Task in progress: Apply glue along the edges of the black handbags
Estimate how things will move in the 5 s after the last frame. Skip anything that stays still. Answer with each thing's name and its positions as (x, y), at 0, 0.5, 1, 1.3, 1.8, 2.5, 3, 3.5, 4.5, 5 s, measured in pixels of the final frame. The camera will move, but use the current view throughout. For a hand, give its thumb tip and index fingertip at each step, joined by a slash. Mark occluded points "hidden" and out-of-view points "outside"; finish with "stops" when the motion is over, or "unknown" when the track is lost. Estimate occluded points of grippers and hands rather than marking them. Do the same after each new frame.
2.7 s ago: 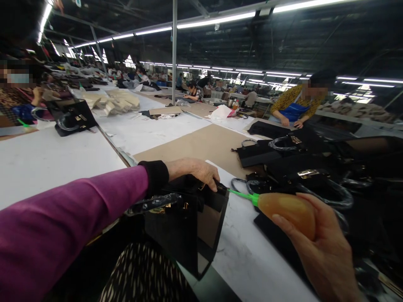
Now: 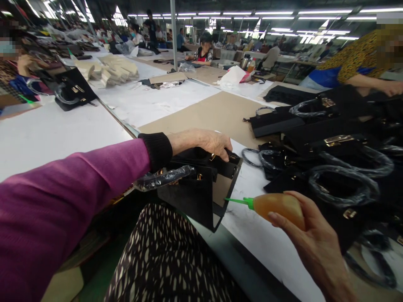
amber glue bottle with green nozzle: (277, 210) (268, 219) (290, 191) (277, 175) (267, 169) (253, 177) (252, 179) (253, 186) (250, 195) (251, 203)
black handbag with wrapped handles: (198, 186) (198, 189) (196, 148) (195, 150) (193, 149) (187, 164) (185, 175) (182, 180) stops
left hand: (226, 161)/(225, 160) (226, 164)/(225, 163) (227, 141)/(226, 139) (223, 144)/(222, 141) (222, 143)/(220, 139) (217, 159)/(215, 152) (211, 171)/(211, 162) (209, 176)/(210, 167) stops
right hand: (271, 210)/(284, 194) (265, 218)/(273, 202) (290, 188)/(298, 178) (276, 173)/(291, 166) (260, 171)/(280, 160) (249, 177)/(261, 167) (249, 177)/(257, 171) (250, 180)/(253, 178) (249, 188)/(247, 186) (251, 198)/(246, 196)

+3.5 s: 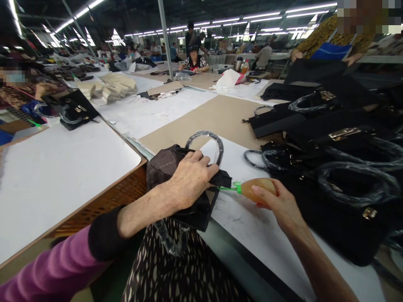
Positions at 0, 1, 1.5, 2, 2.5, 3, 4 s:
amber glue bottle with green nozzle: (258, 190) (256, 201) (257, 210) (259, 215) (261, 221) (263, 225) (264, 219)
right hand: (254, 185)/(258, 182) (254, 194)/(252, 191) (256, 205)/(251, 202) unknown

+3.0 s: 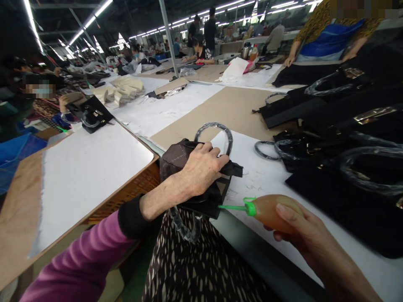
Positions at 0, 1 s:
right hand: (276, 202)/(267, 201) (273, 199)/(273, 194)

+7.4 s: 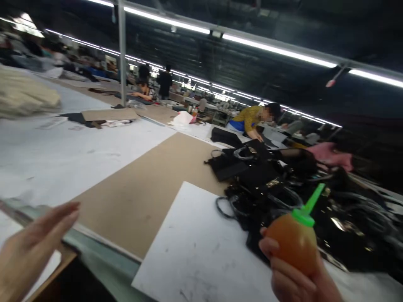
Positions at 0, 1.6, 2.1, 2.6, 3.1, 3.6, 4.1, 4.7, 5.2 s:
amber glue bottle with green nozzle: hidden hidden hidden outside outside (317, 197) (254, 184) (273, 197) (284, 204)
black handbag with wrapped handles: (228, 165) (219, 171) (241, 229) (243, 232) (245, 234) (249, 274) (229, 268) (253, 265) outside

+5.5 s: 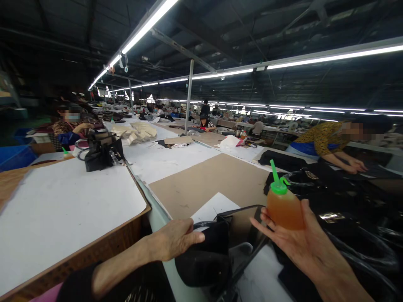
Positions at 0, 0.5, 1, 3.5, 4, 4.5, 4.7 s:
amber glue bottle with green nozzle: (285, 208) (285, 212) (288, 215) (326, 260) (326, 260) (329, 257) (322, 255)
black handbag with wrapped handles: (227, 250) (238, 242) (240, 243) (216, 254) (218, 245) (220, 237) (217, 237)
left hand: (206, 241)/(193, 246) (247, 231)/(221, 214) (230, 222)/(224, 214) (241, 222)/(244, 222) unknown
right hand: (295, 201)/(277, 198) (294, 205)/(276, 204) (298, 206)/(278, 208) (318, 265)/(334, 240) (320, 260)/(335, 238) (324, 252)/(331, 239) (320, 253)/(328, 240)

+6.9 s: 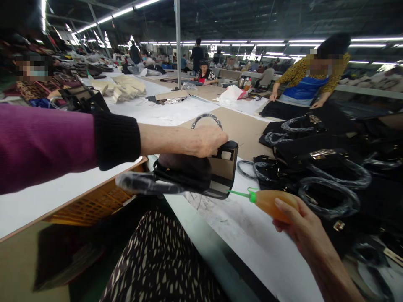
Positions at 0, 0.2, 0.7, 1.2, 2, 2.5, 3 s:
amber glue bottle with green nozzle: (276, 205) (268, 199) (257, 186) (251, 188) (251, 196) (249, 200) (246, 210)
black handbag with wrapped handles: (196, 170) (191, 182) (189, 194) (186, 196) stops
left hand: (212, 153)/(213, 147) (210, 161)/(211, 156) (205, 176)/(209, 171) (203, 182)/(209, 175) (201, 186)/(208, 180) stops
right hand: (275, 198)/(273, 196) (268, 193)/(267, 192) (254, 183)/(261, 180) (249, 183)/(255, 182) (249, 191)/(252, 192) (248, 194)/(250, 196) (244, 204)/(245, 204)

